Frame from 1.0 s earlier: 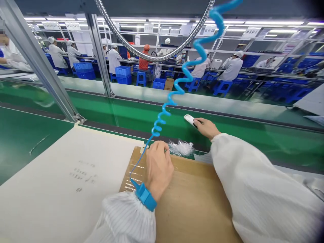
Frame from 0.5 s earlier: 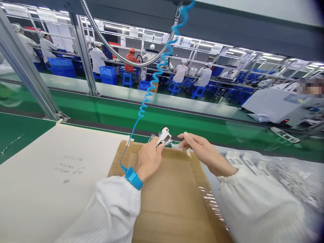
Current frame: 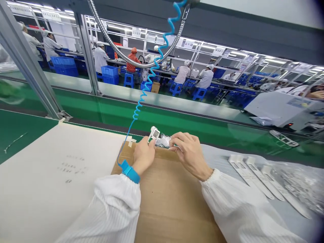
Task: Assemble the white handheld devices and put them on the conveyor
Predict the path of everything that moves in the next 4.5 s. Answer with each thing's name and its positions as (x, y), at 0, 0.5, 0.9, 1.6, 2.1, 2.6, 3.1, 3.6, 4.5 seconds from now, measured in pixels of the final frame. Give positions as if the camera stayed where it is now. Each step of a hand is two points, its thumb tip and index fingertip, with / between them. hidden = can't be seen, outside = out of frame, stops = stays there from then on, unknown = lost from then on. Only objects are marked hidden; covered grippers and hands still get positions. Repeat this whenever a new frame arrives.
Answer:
white handheld device body with screen: (153, 136) (157, 138) (159, 135) (153, 135) (147, 133) (155, 135) (151, 136) (172, 143) (172, 148)
white front cover with window: (244, 173) (244, 173) (244, 173) (244, 173) (244, 173) (243, 167) (202, 133) (219, 143) hidden
left hand: (155, 141)/(156, 147) (158, 142)/(159, 147) (160, 141)/(161, 141) (152, 141)/(153, 139) (149, 139)/(150, 139) (158, 139)/(158, 140) (155, 138)/(152, 136) (171, 149)/(170, 140) (177, 153)/(174, 140)
right hand: (171, 142)/(172, 146) (165, 135)/(166, 139) (163, 134)/(163, 138) (164, 134)/(164, 143) (192, 146)/(191, 146) (230, 148)/(232, 150) (179, 140)/(176, 135) (177, 146)/(172, 140) (178, 141)/(169, 141)

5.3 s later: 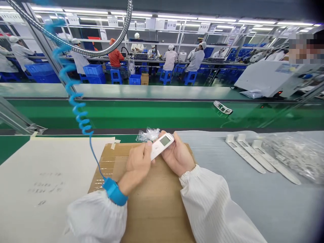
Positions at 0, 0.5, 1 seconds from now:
white handheld device body with screen: (160, 146) (126, 129) (102, 112)
white front cover with window: (160, 145) (133, 128) (108, 110)
left hand: (150, 142)/(153, 158) (129, 131)/(126, 127) (109, 117)/(107, 118)
right hand: (174, 131)/(164, 133) (162, 133)/(156, 134) (158, 137)/(156, 136)

